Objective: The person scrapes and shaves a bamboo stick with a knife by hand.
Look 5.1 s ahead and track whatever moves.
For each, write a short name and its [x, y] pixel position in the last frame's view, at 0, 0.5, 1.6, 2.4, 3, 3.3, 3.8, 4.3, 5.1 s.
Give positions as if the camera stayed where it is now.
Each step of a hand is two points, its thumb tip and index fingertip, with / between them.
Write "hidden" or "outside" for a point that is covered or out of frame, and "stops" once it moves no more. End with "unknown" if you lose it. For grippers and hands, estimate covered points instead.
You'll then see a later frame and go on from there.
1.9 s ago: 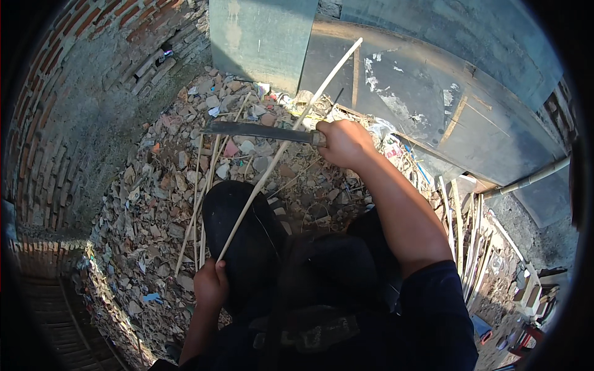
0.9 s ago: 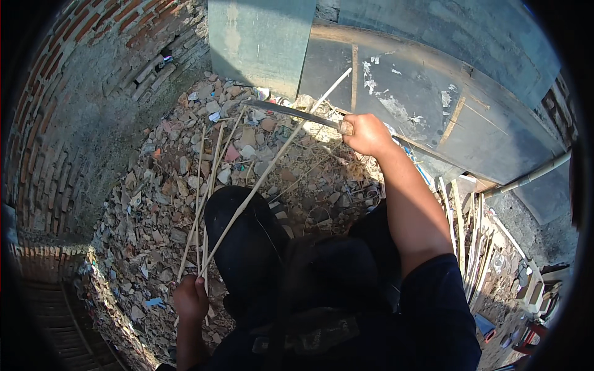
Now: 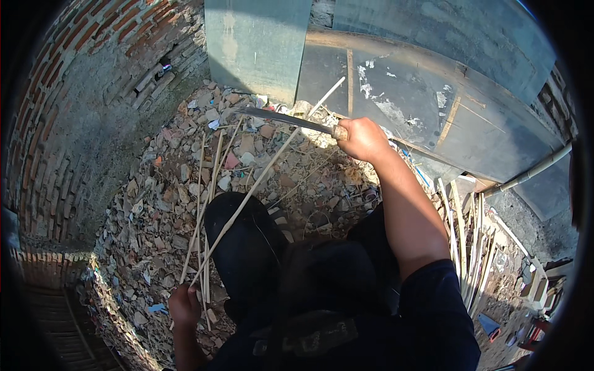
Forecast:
long dark-bladed knife: [295, 122] [284, 131] [313, 101] [321, 97] [322, 97] [364, 71] [376, 44] [319, 57] [308, 73]
long thin bamboo stick: [258, 182] [253, 183] [251, 182] [249, 186] [251, 181] [241, 175] [229, 144] [79, 126] [159, 52]
left hand: [191, 287]/[193, 292] [186, 287]/[184, 296] [174, 292]/[174, 302] [171, 294]/[170, 306] [170, 293]/[171, 305] [164, 295]/[165, 308] [176, 274]/[179, 286] [129, 162]/[144, 147] [252, 123]/[234, 106]
right hand: [343, 143]/[341, 132] [339, 143]/[337, 134] [357, 130]/[355, 114] [365, 126]/[363, 111] [370, 122]/[371, 112] [386, 113]/[389, 106] [370, 102]/[375, 100] [319, 122]/[324, 118] [317, 151]/[323, 146]

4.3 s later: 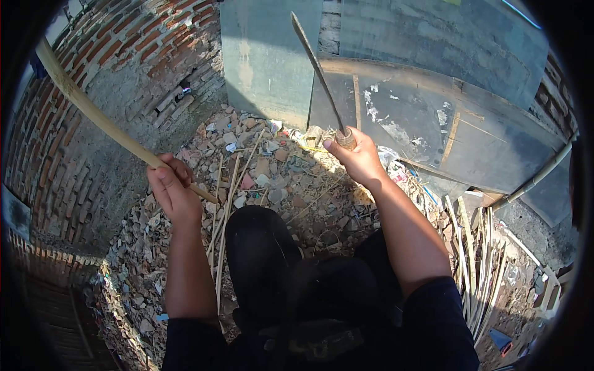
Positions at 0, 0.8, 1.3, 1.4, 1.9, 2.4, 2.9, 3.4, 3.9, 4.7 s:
long dark-bladed knife: [325, 85] [314, 100] [321, 116] [321, 119] [313, 112] [264, 191] [256, 197] [258, 205] [263, 194] [254, 206]
long thin bamboo stick: [116, 133] [188, 78] [208, 164] [204, 172] [243, 184] [251, 216] [248, 218] [257, 222] stops
left hand: [159, 168]/[173, 158] [266, 143]/[252, 128] [152, 172]/[143, 137] [139, 174]/[133, 148] [208, 260]/[203, 269] [228, 265]/[227, 277] [230, 263]/[227, 273] [233, 265]/[229, 275] stops
right hand: [326, 143]/[331, 140] [323, 169]/[329, 164] [347, 177]/[348, 170] [349, 176]/[351, 168] [354, 148]/[357, 134] [310, 203]/[308, 192] [303, 202]/[299, 194] [306, 204]/[303, 193] [308, 200]/[307, 190] [304, 198]/[301, 191]

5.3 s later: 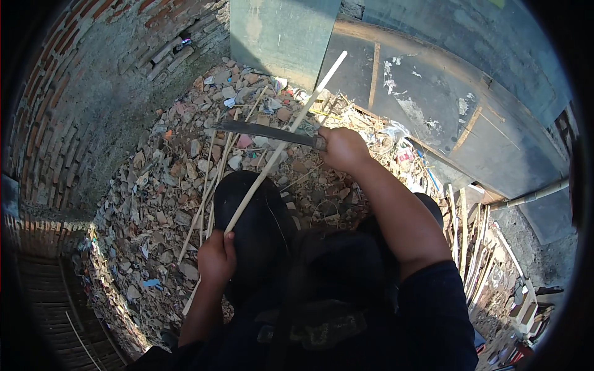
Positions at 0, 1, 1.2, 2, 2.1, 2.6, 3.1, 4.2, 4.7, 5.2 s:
long dark-bladed knife: [277, 134] [272, 131] [275, 134] [271, 137] [280, 135] [301, 105] [310, 103] [286, 118] [276, 144] [282, 146]
long thin bamboo stick: [257, 183] [261, 175] [260, 175] [264, 169] [265, 173] [270, 173] [270, 176] [260, 176] [264, 182] [262, 183]
left hand: [229, 234]/[224, 243] [229, 234]/[223, 243] [227, 234]/[222, 244] [227, 235]/[222, 243] [227, 235]/[223, 243] [229, 233]/[223, 241] [229, 232]/[223, 240] [219, 248]/[216, 253] [214, 249]/[210, 255] [211, 254]/[208, 261]
right hand: [323, 153]/[321, 140] [325, 150]/[323, 138] [330, 142]/[327, 132] [329, 149]/[326, 138] [334, 144]/[331, 135] [343, 136]/[339, 125] [352, 126]/[354, 120] [341, 143]/[339, 132] [338, 143]/[332, 131] [341, 141]/[339, 131]

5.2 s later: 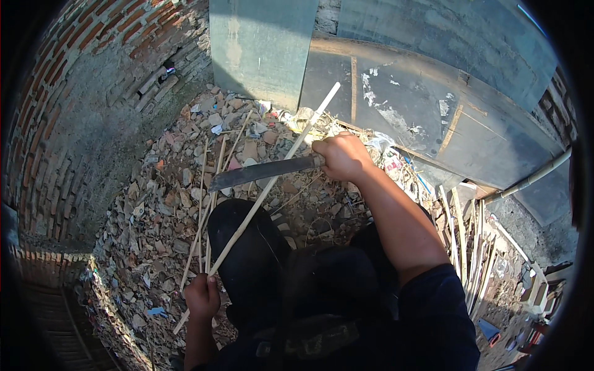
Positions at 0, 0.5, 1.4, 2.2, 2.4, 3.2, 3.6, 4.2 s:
long dark-bladed knife: [272, 169] [338, 91] [346, 81] [262, 182] [274, 155] [280, 147] [295, 137] [278, 146]
long thin bamboo stick: [255, 206] [260, 192] [262, 200] [257, 210] [255, 209] [254, 210] [257, 210] [258, 206]
left hand: [212, 277]/[209, 284] [214, 278]/[213, 284] [213, 275]/[214, 275] [221, 267]/[218, 275] stops
right hand: [328, 159]/[326, 149] [352, 131]/[358, 124] [370, 126]/[374, 111] [315, 180]/[314, 168] [318, 175]/[317, 165] [326, 168]/[325, 157] [336, 160]/[336, 151] [331, 160]/[328, 147]

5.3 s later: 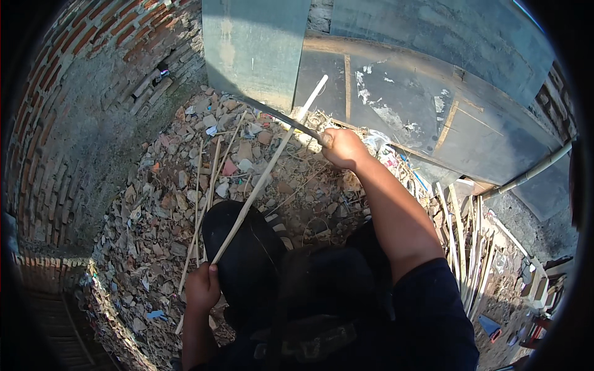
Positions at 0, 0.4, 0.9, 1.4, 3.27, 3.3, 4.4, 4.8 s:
long dark-bladed knife: [290, 122] [280, 124] [318, 101] [287, 129] [267, 148] [264, 148] [249, 180] [249, 176]
long thin bamboo stick: [250, 201] [246, 202] [252, 205] [250, 206] [247, 204] [246, 203] [246, 212] [245, 213]
left hand: [213, 266]/[212, 276] [213, 267]/[210, 277] [211, 264]/[208, 276] [202, 275]/[202, 286] [223, 259]/[221, 269] stops
right hand: [321, 156]/[320, 146] [320, 154]/[320, 144] [337, 143]/[337, 132] [338, 144]/[336, 132] [305, 175]/[306, 166] [302, 177]/[304, 167] [294, 194]/[294, 183] [294, 192]/[292, 182]

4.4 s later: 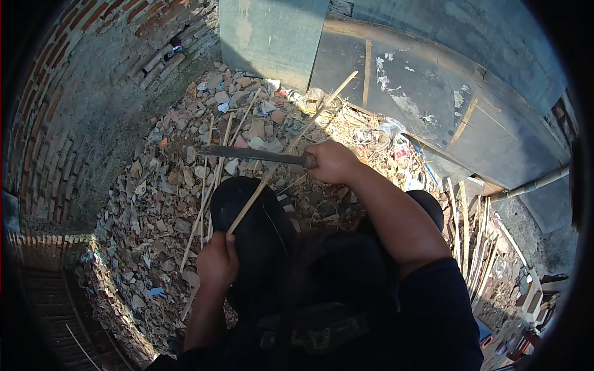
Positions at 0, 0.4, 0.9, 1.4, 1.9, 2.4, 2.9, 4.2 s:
long dark-bladed knife: [265, 156] [264, 152] [257, 149] [256, 162] [283, 118] [299, 116] [295, 117] [317, 101]
left hand: [230, 235]/[225, 243] [230, 235]/[225, 243] [229, 235]/[225, 243] [228, 235]/[224, 244] [228, 234]/[225, 242] [228, 234]/[226, 242] [228, 236]/[224, 242] [198, 268]/[197, 273]
right hand: [310, 173]/[311, 163] [311, 172]/[308, 162] [306, 172]/[307, 157] [311, 165]/[309, 153] [325, 150]/[326, 141] [339, 142]/[338, 132] [340, 142]/[339, 133] [359, 132]/[357, 115]

